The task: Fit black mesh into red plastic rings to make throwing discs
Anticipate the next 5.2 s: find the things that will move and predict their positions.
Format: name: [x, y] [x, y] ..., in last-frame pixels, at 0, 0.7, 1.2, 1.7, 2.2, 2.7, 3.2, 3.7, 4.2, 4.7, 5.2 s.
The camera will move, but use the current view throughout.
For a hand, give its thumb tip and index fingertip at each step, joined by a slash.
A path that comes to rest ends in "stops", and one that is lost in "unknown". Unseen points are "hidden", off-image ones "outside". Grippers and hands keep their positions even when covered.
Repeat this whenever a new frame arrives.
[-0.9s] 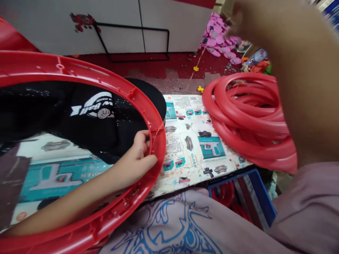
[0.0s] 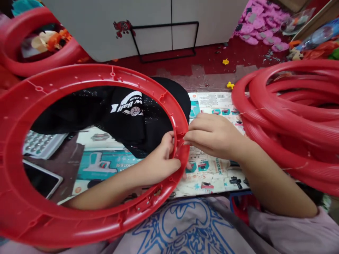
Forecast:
red plastic ring: [85, 154] [85, 142] [99, 149] [101, 150] [98, 145] [111, 165] [99, 160] [101, 158] [104, 162] [101, 162] [102, 173]
thin tan string: [180, 143] [185, 139] [182, 144] [182, 146] [182, 147] [184, 147] [184, 150] [187, 151] [186, 153] [185, 149] [185, 148]
left hand: [185, 164]/[183, 135] [186, 153]/[182, 139] [183, 162]/[188, 134] [183, 167]/[188, 136] [197, 167]/[191, 140] [187, 155]/[186, 141] [191, 162]/[189, 144] [189, 169]/[192, 150] [191, 171]/[193, 148] [188, 166]/[191, 149] [187, 163]/[191, 145]
right hand: [188, 137]/[188, 139] [182, 140]/[192, 136] [189, 134]/[187, 137] [189, 134]/[186, 138] [188, 138]/[189, 141] [190, 134]/[192, 137] [193, 135]/[190, 141] [192, 140]/[191, 146] [191, 140]/[196, 146] [191, 141]/[195, 143] [194, 142]/[190, 144]

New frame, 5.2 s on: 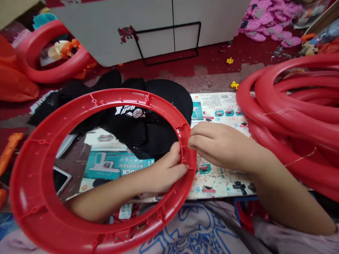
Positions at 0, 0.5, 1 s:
red plastic ring: [105, 173] [103, 170] [108, 162]

